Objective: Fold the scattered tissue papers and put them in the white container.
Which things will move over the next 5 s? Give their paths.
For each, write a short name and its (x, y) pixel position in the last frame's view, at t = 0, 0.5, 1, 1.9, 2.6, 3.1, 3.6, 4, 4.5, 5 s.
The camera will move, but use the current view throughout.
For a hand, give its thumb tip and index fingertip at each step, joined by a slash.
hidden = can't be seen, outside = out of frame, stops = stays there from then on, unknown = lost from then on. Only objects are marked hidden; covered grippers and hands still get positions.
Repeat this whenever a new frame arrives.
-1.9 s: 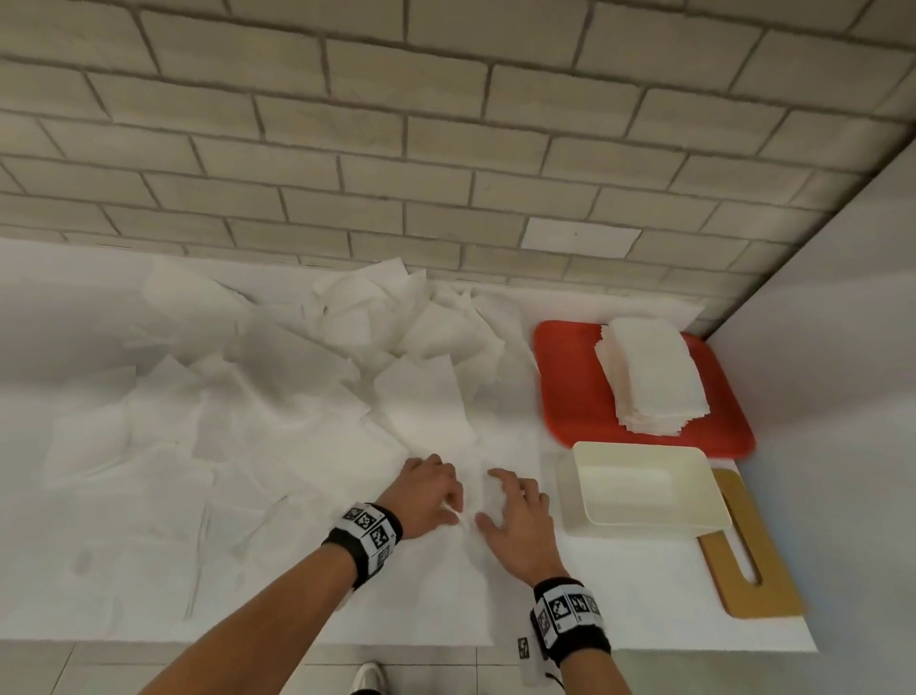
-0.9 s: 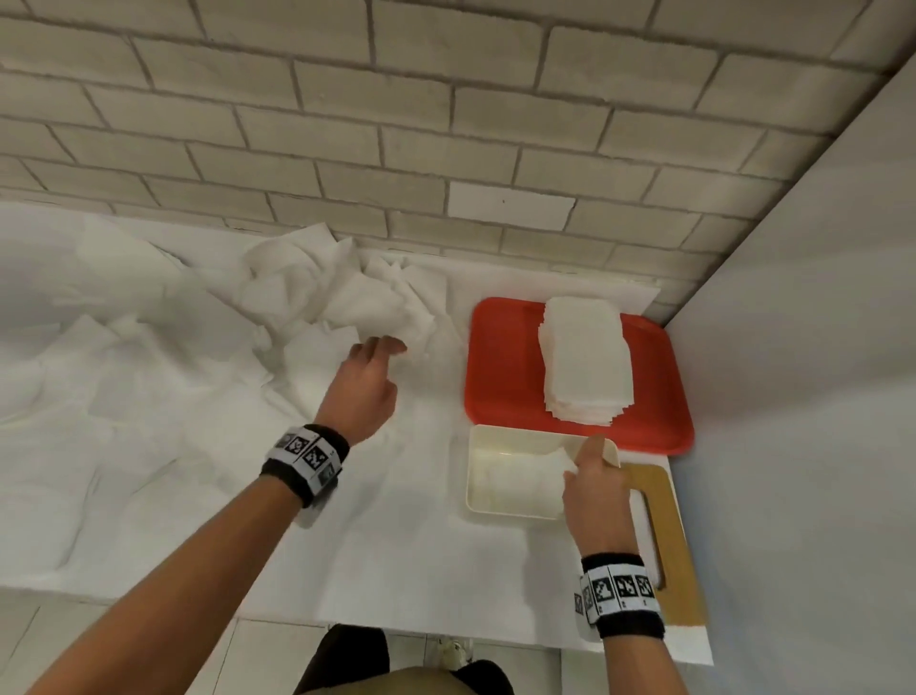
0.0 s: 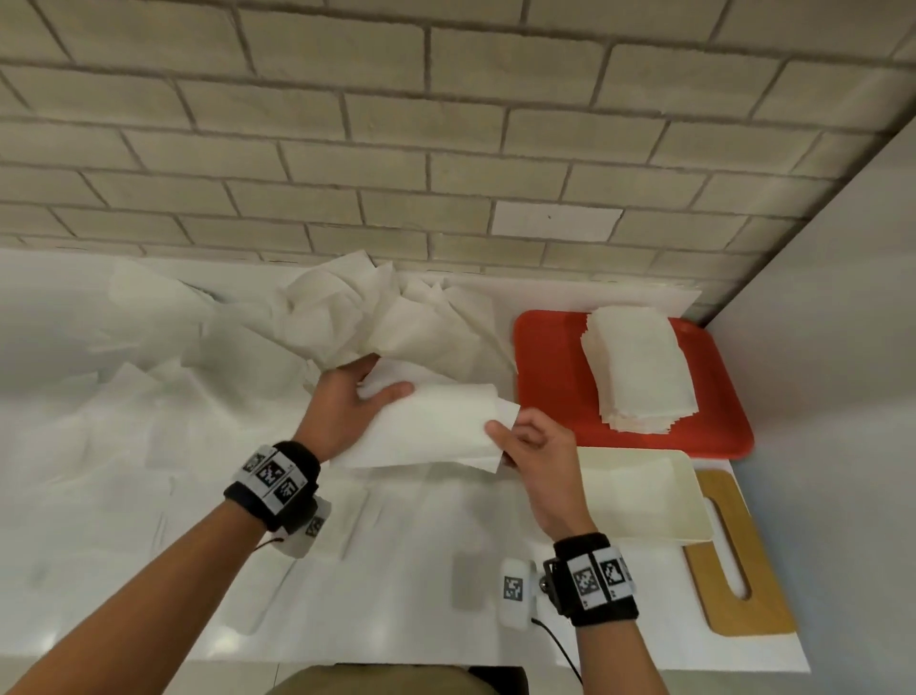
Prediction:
white tissue paper: (441, 423) (590, 484) hidden hidden hidden hidden hidden hidden hidden hidden
white tissue paper: (401, 381) (465, 473) (619, 476) (592, 498) (627, 502) stops
white tissue paper: hidden hidden hidden hidden (333, 497) (345, 460) (361, 453) (347, 442) (346, 421) (365, 480)
white tissue paper: hidden hidden hidden hidden hidden (406, 463) (469, 472) (396, 442) (382, 456) (412, 416)
left hand: (408, 383)/(394, 372) (482, 443)/(468, 443) (665, 438)/(652, 435) (561, 474)/(565, 453) (324, 476)/(338, 449) (362, 461)/(351, 427) (339, 448)/(323, 414) (355, 407)/(373, 418) (386, 412)/(376, 428) (375, 415)/(367, 427)
right hand: (490, 427)/(506, 441) (651, 482)/(668, 490) (730, 444)/(708, 412) (645, 500)/(641, 485) (377, 466)/(390, 438) (408, 440)/(423, 433) (464, 456)/(474, 446) (426, 423)/(438, 419) (410, 429)/(418, 426) (463, 421)/(450, 419)

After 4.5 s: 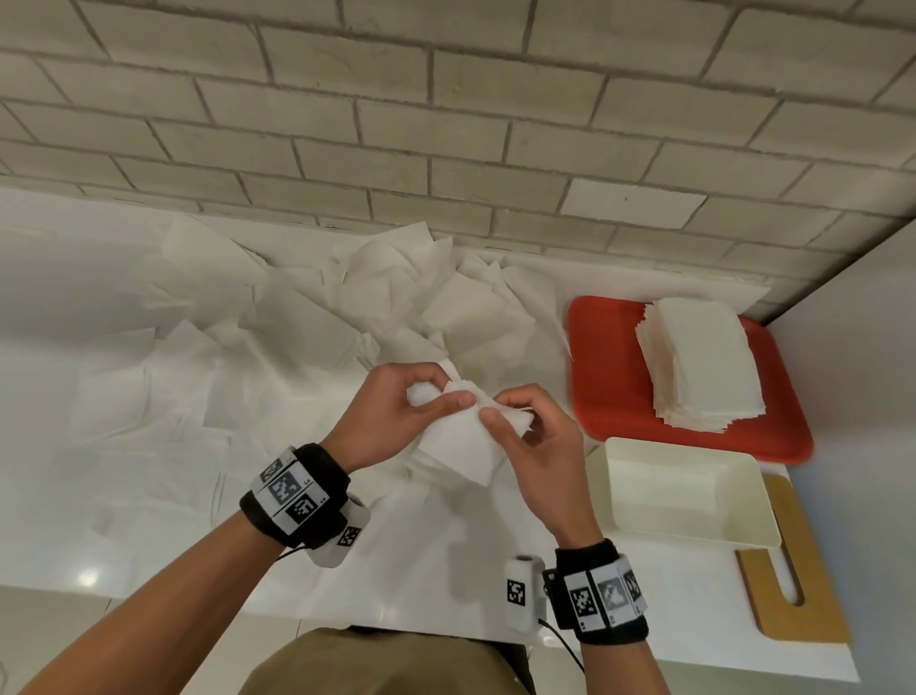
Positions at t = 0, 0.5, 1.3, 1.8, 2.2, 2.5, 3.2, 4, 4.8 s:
white tissue paper: (426, 398) (446, 460) (483, 400) (617, 449) (713, 501) (678, 502) hidden hidden hidden
white tissue paper: (465, 437) (500, 398) (529, 411) (657, 435) (740, 506) (698, 508) (674, 506) stops
white tissue paper: hidden hidden hidden hidden hidden hidden (430, 426) (476, 419) (422, 421)
left hand: (470, 392)/(456, 407) (460, 395)/(449, 406) (521, 434)/(504, 407) (638, 413)/(623, 411) (662, 463)/(662, 433) (640, 474)/(645, 448) (343, 392)/(325, 364) (373, 421)/(359, 402) (390, 395)/(387, 404)
right hand: (490, 411)/(498, 409) (546, 407)/(535, 405) (537, 433)/(561, 393) (625, 471)/(676, 417) (761, 485)/(800, 458) (712, 493)/(738, 467) (452, 450)/(448, 432) (501, 414)/(506, 401) (452, 383)/(452, 390)

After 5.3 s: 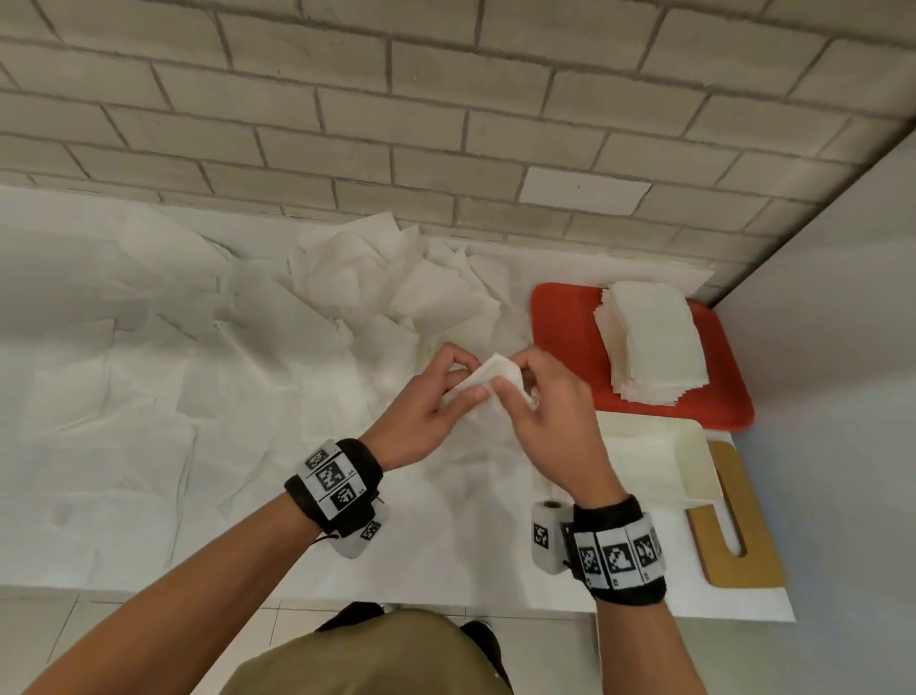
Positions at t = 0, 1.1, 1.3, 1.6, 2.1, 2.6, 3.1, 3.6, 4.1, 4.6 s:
white tissue paper: (494, 375) (696, 443) (631, 461) (627, 470) hidden hidden hidden hidden hidden hidden
white tissue paper: (469, 387) (505, 370) (488, 374) (526, 414) (627, 450) (647, 465) stops
white tissue papers: hidden hidden hidden hidden hidden (384, 436) (374, 357) (326, 372) (360, 430) (376, 386)
left hand: (487, 390)/(475, 378) (482, 373)/(471, 359) (463, 379)/(457, 370) (501, 406)/(496, 403) (565, 429)/(573, 429) (331, 441)/(389, 424) (359, 348)/(337, 351) (307, 376)/(312, 381) (316, 389)/(344, 396) (320, 341)/(331, 337)
right hand: (499, 380)/(507, 376) (705, 426)/(686, 417) (634, 440)/(621, 440) (627, 422)/(615, 405) (675, 451)/(697, 427) (608, 421)/(622, 396) (398, 354)/(399, 318) (390, 335)/(400, 334) (359, 402)/(368, 406) (374, 404)/(390, 384)

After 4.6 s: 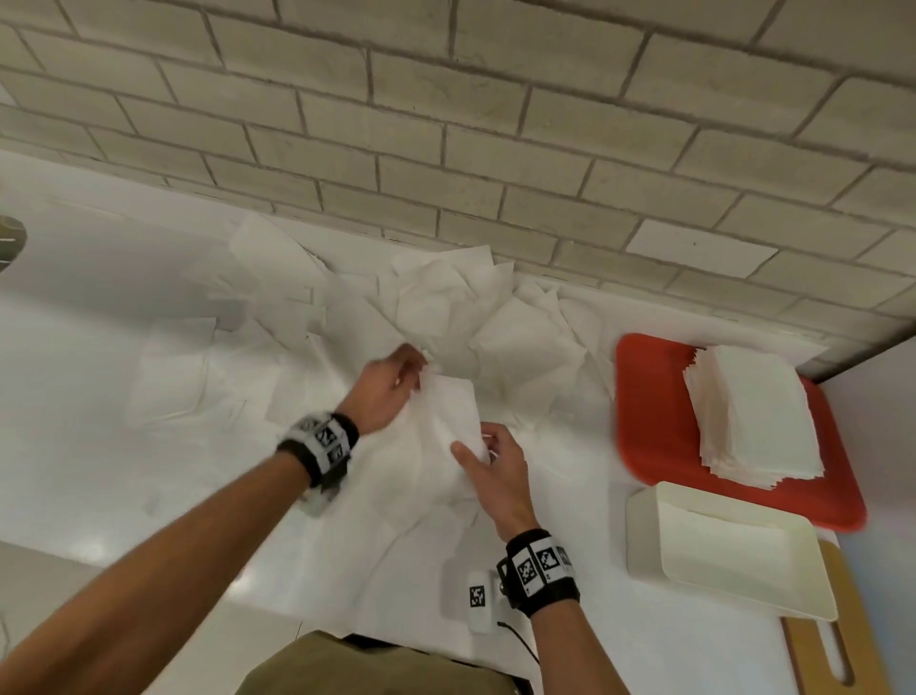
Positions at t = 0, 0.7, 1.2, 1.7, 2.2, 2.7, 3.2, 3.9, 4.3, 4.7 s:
white tissue papers: (454, 423) (505, 475) (458, 459) (501, 438) (761, 530) (736, 559) stops
white tissue paper: hidden hidden hidden hidden hidden hidden (476, 463) (486, 403) (470, 460) (503, 428)
left hand: (410, 372)/(421, 369) (431, 340)/(421, 326) (431, 434)/(446, 451) (505, 437)/(505, 420) (699, 485)/(666, 439) (701, 532)/(694, 488) (439, 454)/(448, 427) (482, 392)/(474, 376) (446, 453)/(426, 454) (441, 463)/(456, 469)
right hand: (456, 444)/(474, 426) (533, 477)/(525, 443) (481, 479)/(478, 435) (496, 472)/(539, 428) (813, 562)/(855, 548) (773, 562)/(785, 557) (659, 489)/(658, 480) (497, 429)/(513, 404) (511, 466)/(517, 469) (516, 427)/(524, 425)

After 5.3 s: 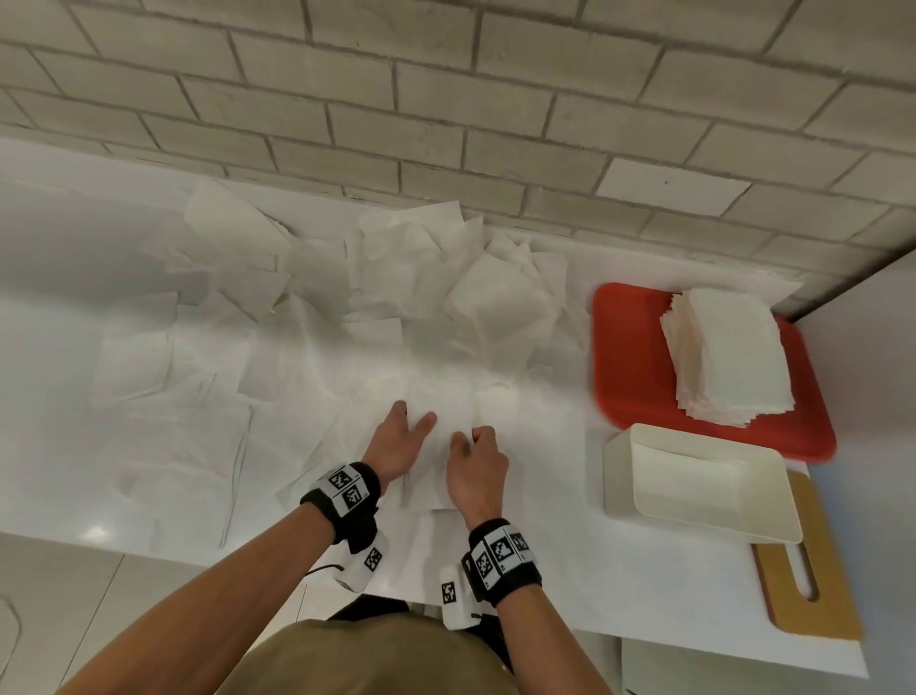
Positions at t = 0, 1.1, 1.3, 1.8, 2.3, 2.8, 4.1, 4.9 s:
white tissue paper: (437, 451) (740, 479) (711, 496) stops
white tissue paper: hidden hidden hidden (437, 445) (416, 425) (431, 418) (416, 457) (606, 460)
left hand: (432, 411)/(421, 420) (658, 445)/(654, 416) (581, 454)/(584, 442) (384, 485)/(391, 438) (398, 396)/(389, 423) (361, 362)/(390, 402) (387, 431)/(408, 446) (525, 422)/(517, 406)
right hand: (465, 432)/(471, 432) (805, 512)/(842, 487) (770, 514)/(755, 501) (528, 477)/(525, 462) (449, 425)/(450, 405) (494, 428)/(506, 421) (452, 458)/(450, 480) (669, 491)/(674, 469)

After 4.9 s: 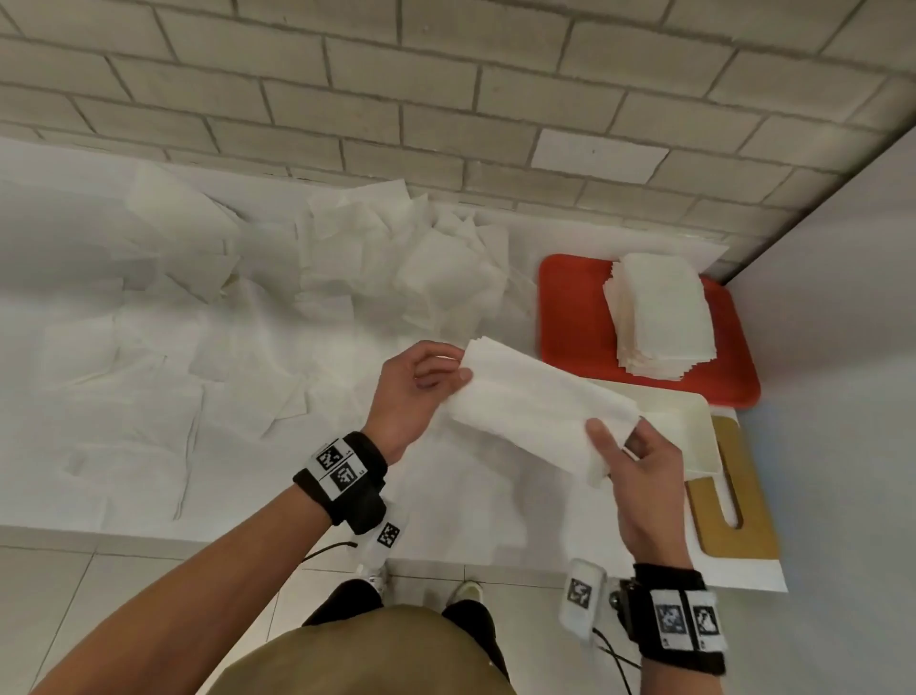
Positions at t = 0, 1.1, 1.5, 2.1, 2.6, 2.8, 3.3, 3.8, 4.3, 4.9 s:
white tissue paper: (541, 406) (638, 435) (638, 435) (638, 435) (638, 435) hidden hidden hidden hidden hidden
white tissue paper: hidden (429, 392) (418, 426) (388, 460) (480, 435) (585, 418) (636, 435) stops
white tissue paper: hidden hidden hidden hidden hidden hidden (450, 278) (450, 278) (450, 278) (384, 385)
left hand: (464, 374)/(457, 361) (435, 358)/(421, 345) (382, 409)/(369, 427) (378, 411)/(377, 423) (463, 392)/(437, 374) (527, 393)/(498, 360) (481, 416)/(483, 403) (411, 440)/(402, 410) (268, 361)/(280, 309) (348, 317)/(357, 289)
right hand: (594, 426)/(600, 407) (454, 389)/(471, 379) (462, 404)/(456, 411) (412, 453)/(414, 460) (487, 470)/(511, 443) (632, 438)/(650, 424) (692, 439)/(701, 418) (485, 346)/(493, 344) (462, 319)/(454, 310) (390, 305)/(395, 305)

